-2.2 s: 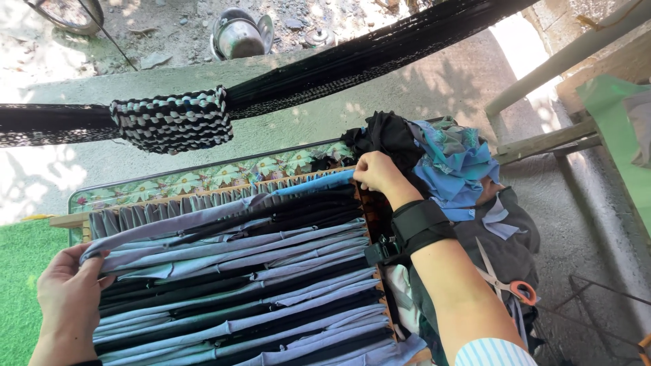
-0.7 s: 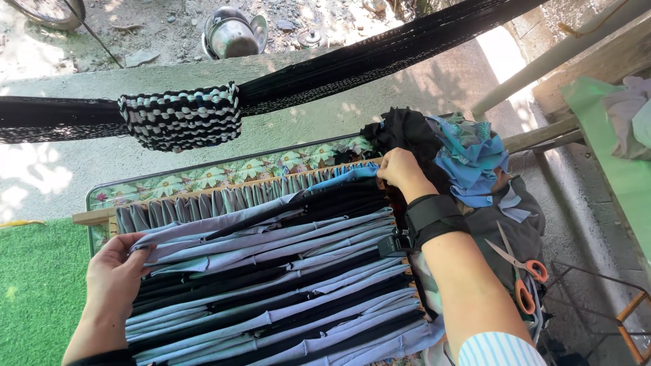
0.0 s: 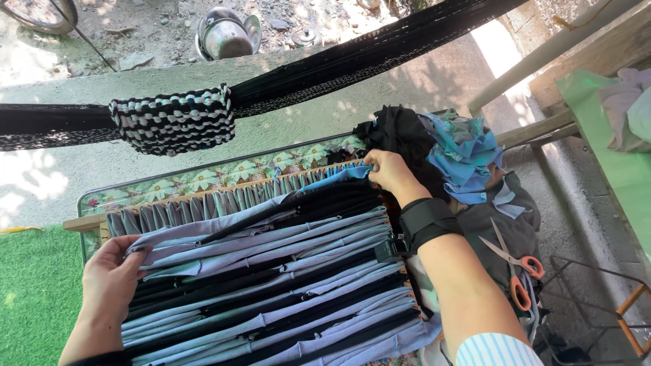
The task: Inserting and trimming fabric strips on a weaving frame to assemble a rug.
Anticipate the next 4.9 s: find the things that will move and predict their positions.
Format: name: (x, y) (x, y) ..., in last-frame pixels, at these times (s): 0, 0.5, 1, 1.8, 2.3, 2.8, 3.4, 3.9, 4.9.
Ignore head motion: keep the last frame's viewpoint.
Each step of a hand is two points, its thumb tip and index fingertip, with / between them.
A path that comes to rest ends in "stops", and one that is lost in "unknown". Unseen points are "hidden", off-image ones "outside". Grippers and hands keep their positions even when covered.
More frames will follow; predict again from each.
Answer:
blue and lavender fabric strip: (252, 211) (267, 207) (251, 207) (246, 206) (246, 205) (265, 202) (253, 188) (255, 190) (260, 197)
left hand: (143, 247)/(143, 240) (185, 265)/(169, 244) (135, 245)/(136, 243) (141, 240)/(141, 243) (112, 240)/(117, 233) (139, 253)/(133, 252) (88, 224)/(91, 218) (93, 223)/(97, 214) (121, 197)/(116, 188)
right hand: (369, 175)/(367, 162) (364, 175)/(363, 172) (369, 177)/(364, 168) (356, 192)/(347, 176) (368, 179)/(371, 177) (381, 175)/(383, 172) (383, 177)/(381, 171) (383, 179)/(382, 171) (372, 187)/(369, 179)

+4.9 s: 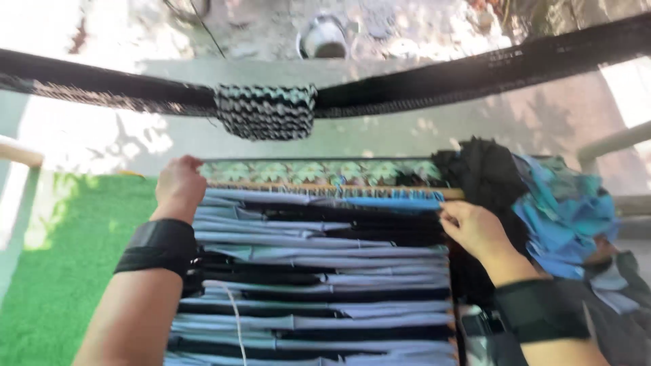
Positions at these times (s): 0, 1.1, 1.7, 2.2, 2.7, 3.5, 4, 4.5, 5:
blue and lavender fabric strip: (320, 200) (317, 196) (321, 192) (303, 187) (312, 189) (322, 189) stops
left hand: (200, 172)/(198, 163) (173, 194)/(175, 192) (201, 183)/(200, 167) (423, 205)/(428, 198) (427, 202)/(428, 198) (429, 199)/(431, 194) (423, 199)/(425, 197) (417, 205)/(408, 207) (417, 196)/(417, 196)
right hand: (443, 220)/(441, 210) (447, 213)/(448, 209) (444, 213)/(444, 208) (437, 208)/(438, 206) (432, 212)/(437, 207) (438, 205)/(446, 199) (434, 208)/(438, 200) (434, 206)/(435, 202) (424, 198)/(428, 195)

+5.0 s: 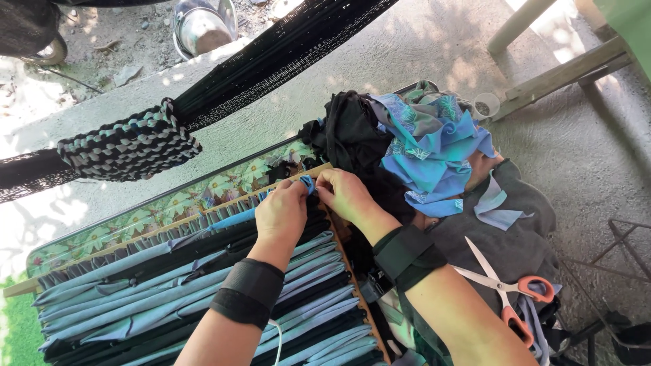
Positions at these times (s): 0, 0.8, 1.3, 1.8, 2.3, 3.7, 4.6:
blue and lavender fabric strip: (185, 237) (188, 241) (186, 241) (188, 239) (186, 239) (197, 218) (197, 218)
left hand: (302, 196)/(303, 196) (312, 196)/(315, 194) (299, 197)/(302, 196) (307, 205)/(305, 199) (304, 199)/(305, 195) (188, 359)/(175, 315) (263, 333)/(252, 308)
right hand: (318, 192)/(321, 186) (323, 193)/(318, 183) (320, 195)/(317, 190) (318, 205)/(324, 199) (321, 200)/(327, 195) (576, 355)/(570, 340) (524, 324)/(529, 319)

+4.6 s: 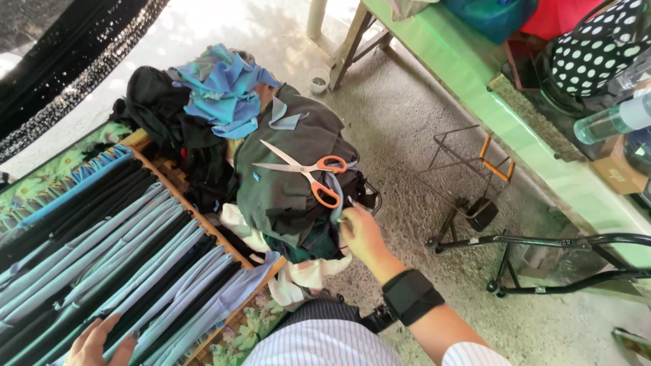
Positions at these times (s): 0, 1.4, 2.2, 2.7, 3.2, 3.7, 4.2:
thin rubber band: hidden (360, 200) (253, 281) (245, 280) (241, 279) (240, 268) (232, 265)
left hand: (132, 336)/(112, 318) (157, 327)/(139, 304) (244, 286)/(239, 273) (242, 288)/(242, 280) (225, 274)/(225, 273) (222, 257)/(223, 258) (214, 257)/(212, 254)
right hand: (343, 224)/(346, 218) (358, 206)/(360, 202) (266, 284)/(264, 277) (257, 285)/(254, 277) (260, 282)/(257, 276) (260, 275)/(256, 272) (242, 262)/(239, 256)

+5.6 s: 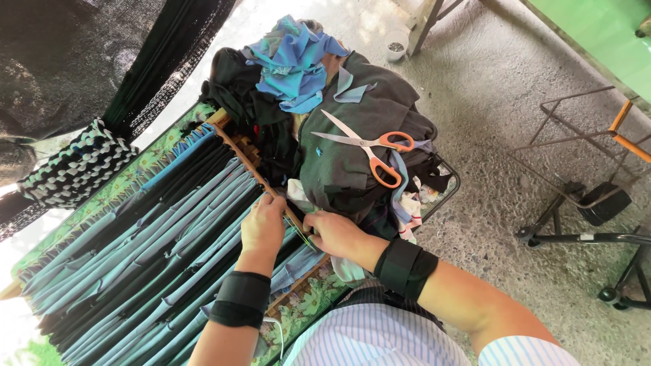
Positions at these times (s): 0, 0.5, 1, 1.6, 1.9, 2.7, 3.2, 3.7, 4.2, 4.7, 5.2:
thin rubber band: hidden hidden hidden hidden hidden (400, 187) (271, 210) (267, 203) (264, 202) (264, 194) (273, 192)
left hand: (278, 211)/(282, 209) (277, 204)/(278, 204) (279, 197)/(278, 197) (266, 220)/(268, 217) (266, 230)/(269, 228) (283, 221)/(287, 208) (269, 210)/(268, 202) (248, 202)/(250, 200) (246, 197)/(248, 196) (242, 173)/(244, 171) (253, 159)/(254, 164)
right hand: (315, 238)/(309, 230) (317, 235)/(314, 227) (337, 225)/(333, 214) (438, 197)/(436, 191) (430, 195)/(430, 192) (403, 189)/(401, 185) (278, 206)/(275, 201) (283, 199)/(282, 197) (283, 203)/(283, 201) (284, 207)/(288, 201) (284, 202)/(287, 197)

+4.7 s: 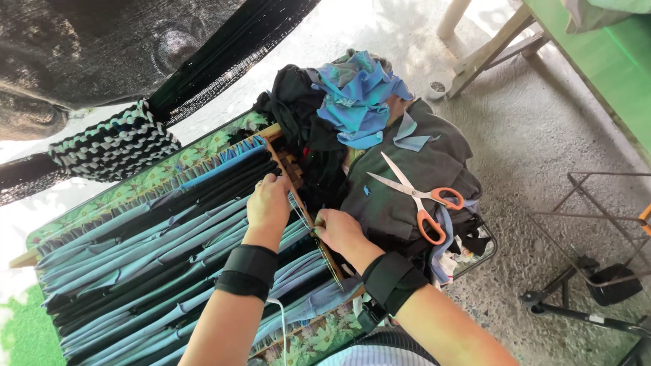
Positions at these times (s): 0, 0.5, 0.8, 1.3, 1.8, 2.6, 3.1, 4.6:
thin rubber band: hidden hidden hidden hidden hidden (469, 236) (482, 232) (285, 185)
left hand: (284, 190)/(287, 188) (295, 176)/(294, 181) (293, 179)/(291, 181) (288, 198)/(284, 196) (271, 223)/(268, 217) (275, 233)/(272, 225) (292, 229)/(292, 223) (268, 175)/(265, 174)
right hand: (316, 231)/(320, 225) (319, 226)/(321, 221) (373, 235)/(373, 226) (484, 244)/(486, 232) (477, 238)/(482, 231) (472, 236)/(467, 232) (486, 234)/(489, 230) (296, 191)/(297, 188)

